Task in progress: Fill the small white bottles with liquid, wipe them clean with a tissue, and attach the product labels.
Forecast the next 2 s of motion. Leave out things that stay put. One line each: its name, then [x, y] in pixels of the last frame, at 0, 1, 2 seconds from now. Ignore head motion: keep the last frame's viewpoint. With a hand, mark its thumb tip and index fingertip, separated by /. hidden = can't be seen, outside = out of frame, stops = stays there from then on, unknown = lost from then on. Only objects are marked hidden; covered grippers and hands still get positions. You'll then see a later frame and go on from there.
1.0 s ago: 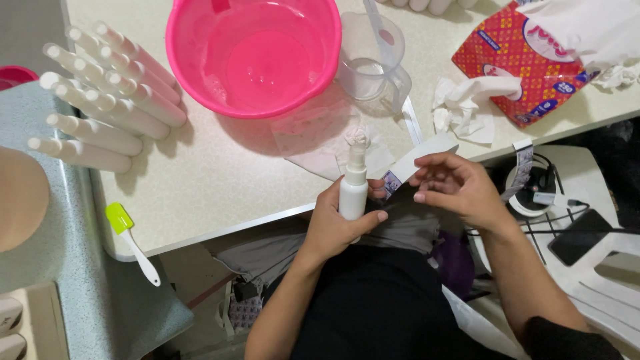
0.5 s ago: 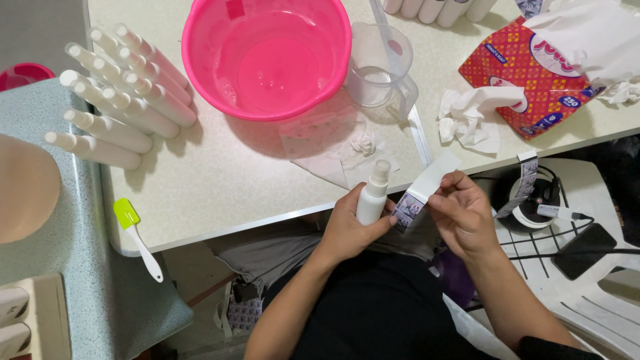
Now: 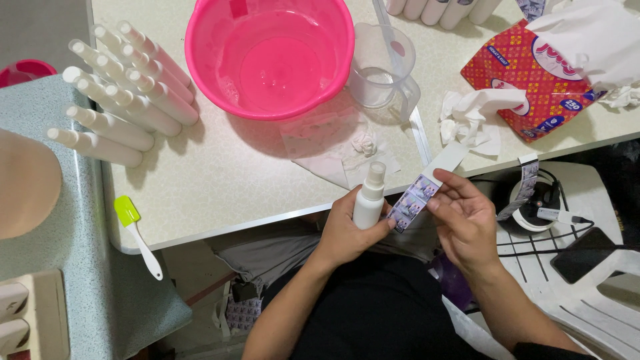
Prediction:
small white spray bottle: [369, 199] [355, 197] [372, 198]
right hand: [429, 204]/[436, 172] [398, 230]/[404, 195] [489, 193]/[486, 199]

